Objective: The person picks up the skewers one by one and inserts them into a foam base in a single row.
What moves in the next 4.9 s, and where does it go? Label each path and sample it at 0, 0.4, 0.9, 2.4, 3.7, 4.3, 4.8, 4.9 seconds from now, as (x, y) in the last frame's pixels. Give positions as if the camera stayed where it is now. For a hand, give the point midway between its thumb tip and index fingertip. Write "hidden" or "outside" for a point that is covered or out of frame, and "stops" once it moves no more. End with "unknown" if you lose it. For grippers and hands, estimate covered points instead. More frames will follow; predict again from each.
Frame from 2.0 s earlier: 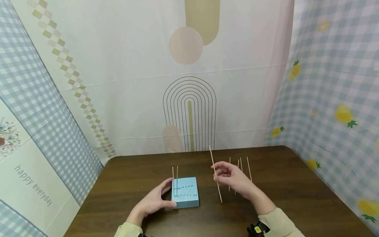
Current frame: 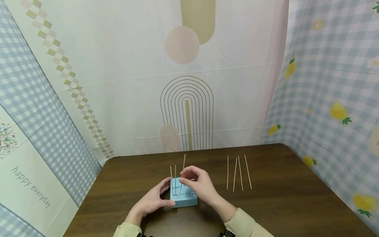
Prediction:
right hand: (182, 177) (181, 179) (181, 177) (180, 183) stops

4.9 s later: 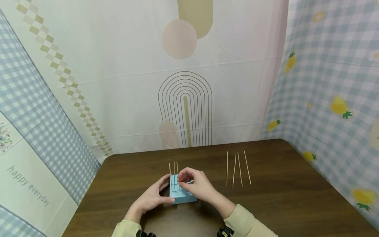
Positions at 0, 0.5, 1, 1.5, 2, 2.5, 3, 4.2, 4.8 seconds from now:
right hand: (180, 181) (180, 181) (181, 181) (196, 172) (209, 165) (231, 158) (245, 160) (248, 165) (249, 165)

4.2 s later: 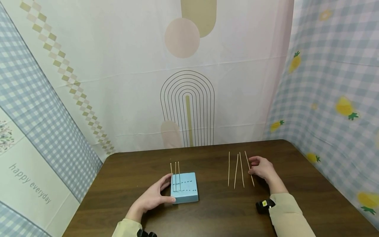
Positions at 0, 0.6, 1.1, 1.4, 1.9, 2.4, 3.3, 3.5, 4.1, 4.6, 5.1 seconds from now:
wooden skewer: (249, 169) (249, 168) (252, 166) (251, 163) (244, 156) (236, 154) (219, 162) (216, 162) (207, 164) (201, 165) (195, 169)
right hand: (251, 166) (251, 166) (253, 162) (250, 158) (243, 150) (234, 151) (218, 159) (215, 161) (205, 163) (199, 167) (193, 171)

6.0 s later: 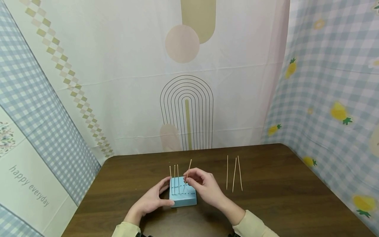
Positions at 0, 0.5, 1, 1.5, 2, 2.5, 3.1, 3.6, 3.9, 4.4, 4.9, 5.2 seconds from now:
right hand: (187, 177) (185, 178) (183, 180) (182, 180) (182, 181) (182, 182) (182, 181) (182, 181) (182, 181) (184, 179) (193, 173) (205, 168)

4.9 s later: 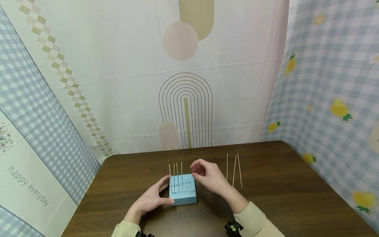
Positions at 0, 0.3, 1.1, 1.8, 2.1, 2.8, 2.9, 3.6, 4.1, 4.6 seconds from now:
wooden skewer: (240, 170) (240, 170) (240, 170) (239, 170) (239, 170) (239, 170) (239, 169) (240, 162) (235, 155) (229, 154)
right hand: (193, 171) (205, 166) (232, 163) (240, 168) (240, 168) (241, 168) (242, 167) (241, 158) (237, 151) (229, 153)

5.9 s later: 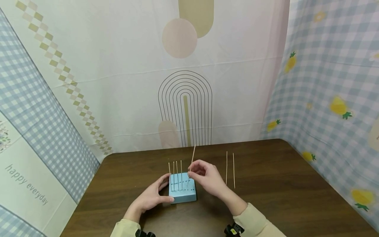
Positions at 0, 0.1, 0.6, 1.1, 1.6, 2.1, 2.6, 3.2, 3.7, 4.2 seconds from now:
wooden skewer: (191, 165) (190, 167) (188, 170) (188, 171) (188, 171) (187, 173) (186, 174) stops
right hand: (190, 172) (189, 173) (187, 174) (187, 175) (187, 175) (186, 177) (185, 180) stops

